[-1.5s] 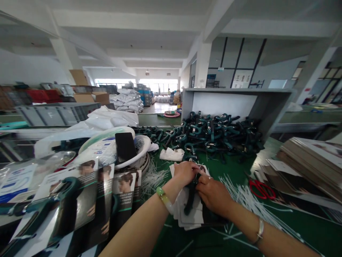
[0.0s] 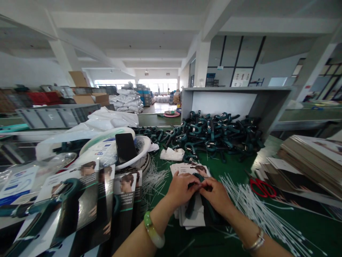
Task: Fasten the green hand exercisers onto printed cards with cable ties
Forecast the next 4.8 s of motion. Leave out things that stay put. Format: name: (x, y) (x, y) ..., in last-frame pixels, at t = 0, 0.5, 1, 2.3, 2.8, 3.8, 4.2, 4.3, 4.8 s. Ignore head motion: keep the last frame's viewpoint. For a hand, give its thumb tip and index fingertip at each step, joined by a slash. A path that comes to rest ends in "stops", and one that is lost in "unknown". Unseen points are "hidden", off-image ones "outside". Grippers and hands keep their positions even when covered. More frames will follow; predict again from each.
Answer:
green hand exerciser: (198, 186) (198, 187) (197, 183) (194, 185) (194, 185) (193, 182) (192, 180) (199, 183) (200, 182)
printed card: (198, 200) (199, 199) (198, 197) (196, 195) (196, 194) (197, 192) (197, 188) (203, 187) (204, 190)
left hand: (200, 186)/(202, 185) (198, 184)/(201, 183) (194, 187)/(195, 181) (187, 196)/(192, 195) (188, 196)/(193, 196) (192, 197)/(195, 194) (185, 199)/(186, 194) (185, 198)/(185, 197) (192, 193)/(187, 193)
right hand: (201, 187)/(201, 189) (196, 182)/(193, 181) (202, 193)/(201, 198) (196, 195)/(195, 198) (197, 195)/(196, 197) (206, 185)/(204, 189) (197, 187)/(196, 195) (197, 200)/(195, 207) (201, 201)/(199, 206)

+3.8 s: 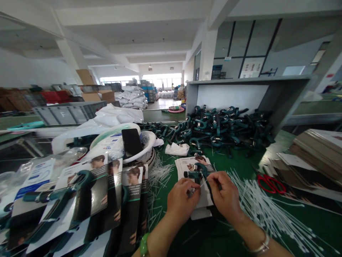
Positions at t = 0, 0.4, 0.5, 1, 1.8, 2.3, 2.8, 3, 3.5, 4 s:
green hand exerciser: (198, 176) (197, 175) (204, 178) (206, 177) (205, 180) (206, 178) (204, 178) (205, 178) (202, 179) (202, 178)
printed card: (202, 186) (203, 182) (209, 181) (212, 184) (214, 188) (212, 186) (211, 186) (211, 187) (206, 185) (205, 185)
red scissors: (270, 183) (270, 183) (270, 183) (270, 183) (264, 180) (228, 188) (223, 184) (221, 183) (230, 193) (217, 189)
white cable tie: (200, 185) (194, 187) (195, 189) (199, 191) (195, 187) hidden hidden hidden (193, 189) (199, 190)
left hand: (197, 190)/(200, 188) (191, 193)/(191, 188) (190, 192)/(190, 190) (197, 187)/(192, 187) (197, 189)/(195, 183) (201, 183)/(202, 187) (203, 184)/(204, 187) (204, 184)/(205, 187) (189, 174)/(183, 170) (195, 187)/(191, 188)
right hand: (211, 179)/(210, 183) (202, 181)/(201, 189) (202, 193)/(200, 200) (206, 195)/(204, 200) (268, 185)/(266, 183) (242, 191)/(225, 180) (234, 187)/(220, 177) (226, 183)/(217, 176) (227, 201)/(224, 192) (217, 204)/(213, 191)

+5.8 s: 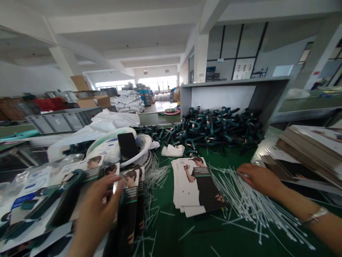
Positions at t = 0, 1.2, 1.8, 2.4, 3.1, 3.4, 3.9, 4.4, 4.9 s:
red scissors: (245, 176) (262, 178) stops
printed card: (199, 184) (196, 175) (197, 174) (201, 184) (202, 183) (185, 178) (174, 176) (195, 176) (203, 183)
white cable tie: hidden (217, 166) (219, 172) (208, 189) (192, 180) (190, 170) (177, 169) (188, 176) (198, 172)
left hand: (143, 185)/(141, 179) (195, 180)/(188, 169) (193, 177)/(186, 167) (198, 186)/(190, 168) (190, 185)/(193, 173) (182, 181)/(188, 177) (175, 178)/(177, 169) (185, 181)/(184, 169) (197, 185)/(191, 171)
right hand: (240, 173)/(238, 175) (210, 165)/(211, 170) (210, 174)/(208, 172) (208, 181)/(202, 177) (206, 165)/(202, 168) (194, 175)/(190, 179) (192, 175)/(184, 174) (193, 170)/(189, 165) (199, 164)/(199, 167)

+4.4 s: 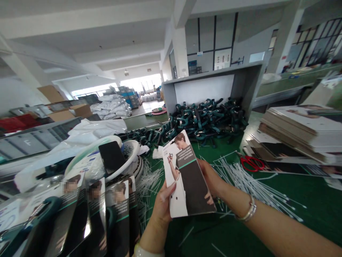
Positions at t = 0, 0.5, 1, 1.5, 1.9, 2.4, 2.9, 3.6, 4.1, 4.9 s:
printed card: (186, 176) (195, 180) (184, 180) (186, 183) (188, 178) (182, 172) (180, 170) (185, 175) (184, 173) (182, 172)
white cable tie: (177, 178) (189, 170) (174, 172) (176, 173) (181, 168) (177, 160) (176, 157) (181, 160) (177, 160) (177, 160)
white cable tie: hidden hidden hidden (231, 183) (220, 187) (211, 188) (210, 183) (204, 179) (191, 174) (199, 166)
left hand: (176, 183)/(175, 170) (188, 185)/(183, 171) (174, 181)/(168, 170) (179, 185)/(173, 173) (179, 186)/(173, 171) (176, 180)/(171, 170) (175, 181)/(169, 172) (177, 181)/(172, 175) (184, 181)/(181, 185) (186, 188)/(178, 175)
right hand: (181, 172)/(178, 166) (188, 163)/(189, 165) (224, 183)/(227, 186) (231, 176)/(235, 180) (215, 180)/(220, 181) (211, 187)/(217, 194) (213, 175)/(215, 180) (205, 181)/(208, 184) (194, 167)/(198, 171) (195, 165)/(197, 169)

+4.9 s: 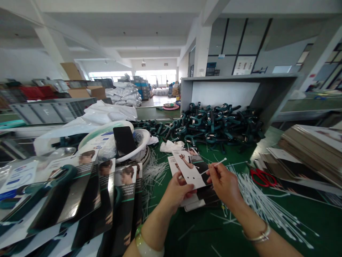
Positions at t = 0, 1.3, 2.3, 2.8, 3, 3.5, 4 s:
printed card: (192, 170) (201, 175) (210, 169) (207, 172) (206, 173) (200, 176) (196, 177)
white cable tie: (189, 157) (206, 160) hidden hidden hidden hidden hidden
white cable tie: (213, 167) (193, 183) (199, 177) (206, 182) (207, 182) (202, 174) (181, 171)
left hand: (194, 186)/(187, 172) (197, 187)/(198, 186) (203, 174)/(206, 171) (212, 181)/(207, 188) (210, 180)/(206, 186) (207, 183)/(202, 180) (184, 175)/(184, 178)
right hand: (209, 166)/(209, 170) (212, 201)/(206, 178) (219, 182)/(215, 174) (216, 187)/(212, 178) (216, 189)/(211, 180) (209, 197)/(203, 188) (202, 197)/(191, 187)

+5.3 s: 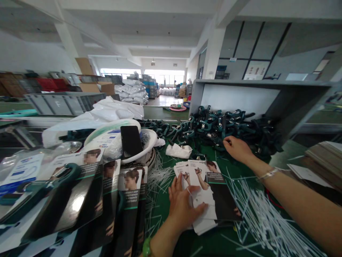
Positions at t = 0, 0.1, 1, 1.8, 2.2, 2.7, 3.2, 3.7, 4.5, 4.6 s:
printed card: (213, 191) (214, 192) (214, 200) (210, 203) (213, 201) stops
green hand exerciser: hidden (224, 148) (207, 176) (208, 188) (212, 194) (208, 193) stops
left hand: (204, 207)/(199, 189) (207, 208)/(202, 192) (214, 210)/(213, 206) (203, 172)/(200, 168) (213, 178)/(218, 179) (206, 180)/(212, 182) (206, 180)/(209, 183) stops
right hand: (224, 141)/(224, 142) (227, 148)/(226, 148) (216, 179)/(216, 177) (214, 192)/(210, 193) (215, 186)/(214, 188) (211, 186)/(212, 190) (211, 186)/(213, 192) stops

